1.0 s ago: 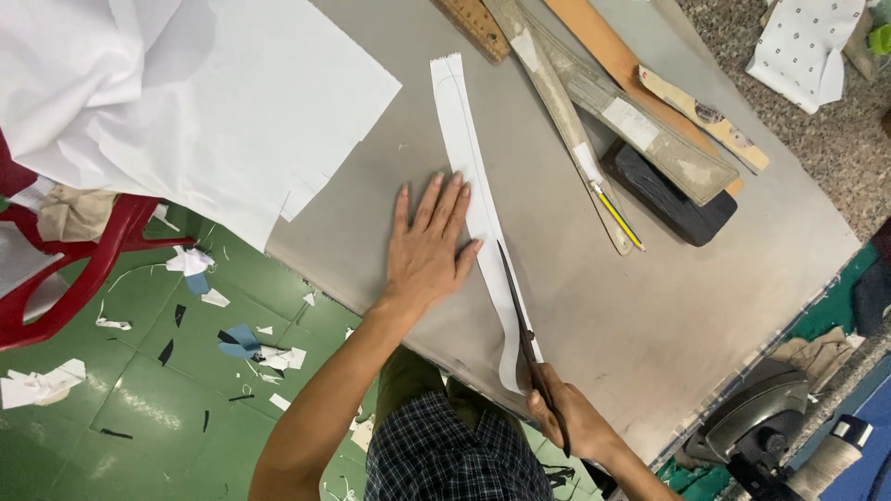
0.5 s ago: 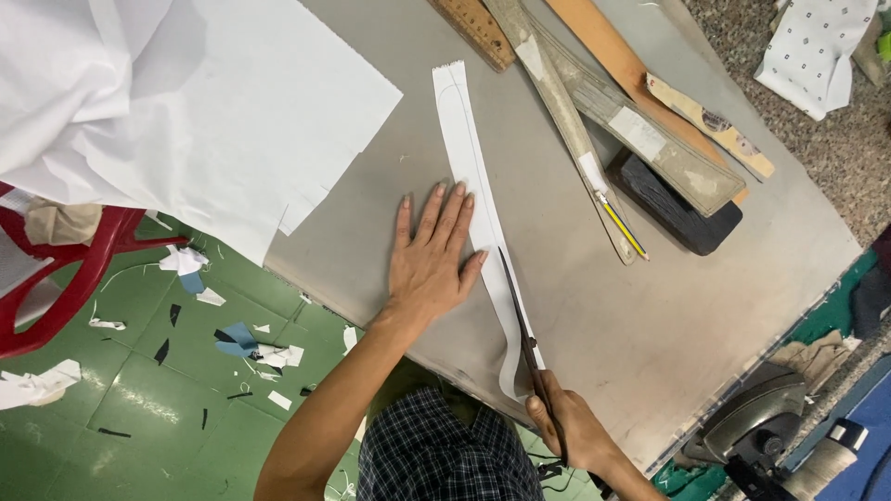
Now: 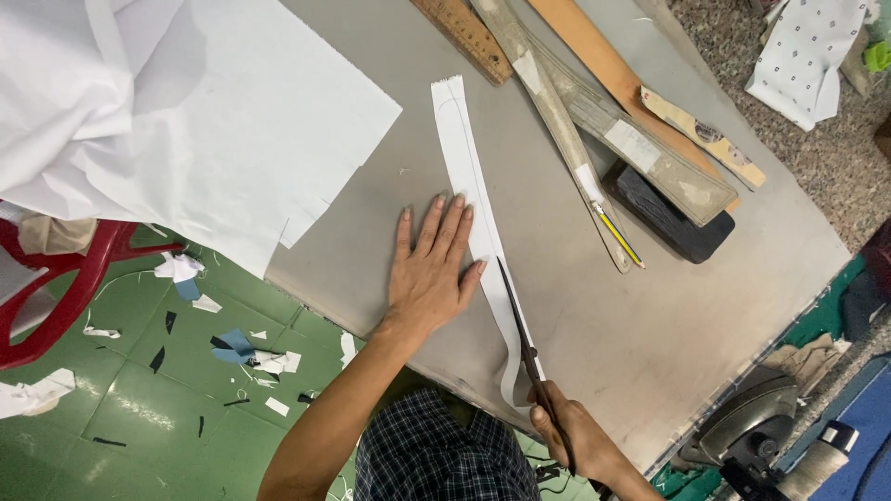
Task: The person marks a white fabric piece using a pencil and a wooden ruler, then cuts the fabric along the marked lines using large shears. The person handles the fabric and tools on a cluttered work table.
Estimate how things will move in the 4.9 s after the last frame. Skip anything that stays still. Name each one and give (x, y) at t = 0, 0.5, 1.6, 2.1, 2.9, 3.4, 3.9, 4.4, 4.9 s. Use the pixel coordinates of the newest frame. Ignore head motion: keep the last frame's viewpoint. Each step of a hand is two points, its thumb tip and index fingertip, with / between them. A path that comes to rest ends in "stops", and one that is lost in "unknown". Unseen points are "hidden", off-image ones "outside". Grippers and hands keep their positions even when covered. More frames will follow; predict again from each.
large dark shears: (530, 358) (517, 323) (507, 287) (506, 298) (503, 296) (504, 292) (493, 254) stops
narrow white fabric strip: (484, 248) (481, 245) (481, 252) (487, 253) (477, 238) (478, 237) (471, 230) stops
left hand: (485, 262)/(470, 207) (480, 257)/(470, 206) (474, 254)/(458, 201) (464, 180)/(460, 120) (461, 175)/(458, 115) (461, 174)/(455, 112) stops
right hand: (528, 409)/(528, 412) (511, 376)/(516, 377) (503, 341)/(507, 346) (501, 346)/(504, 357) (494, 340)/(499, 355) (499, 341)/(499, 344) (481, 301)/(486, 307) (485, 295)/(490, 312) (485, 297)/(493, 315)

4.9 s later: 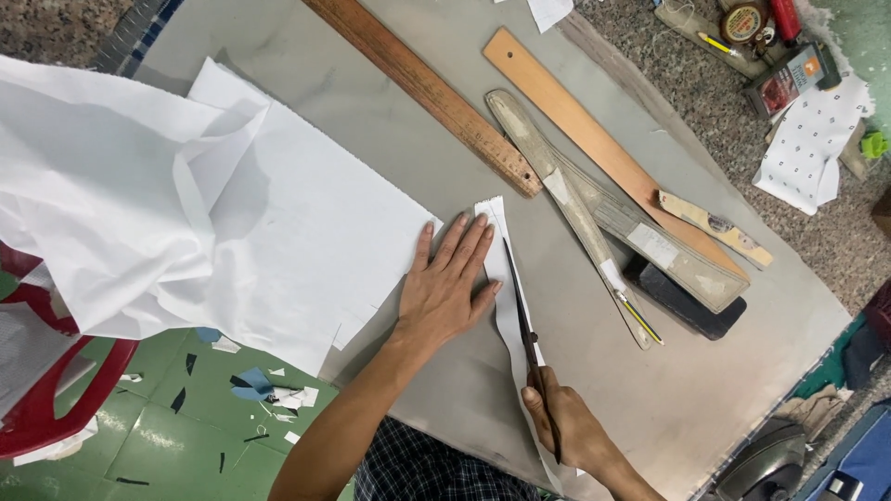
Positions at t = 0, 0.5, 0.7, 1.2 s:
large dark shears: (530, 344) (527, 330) (524, 319) (522, 311)
right hand: (525, 389)/(531, 401) (523, 380)/(527, 386) (518, 369)/(524, 376) (516, 358)/(525, 367)

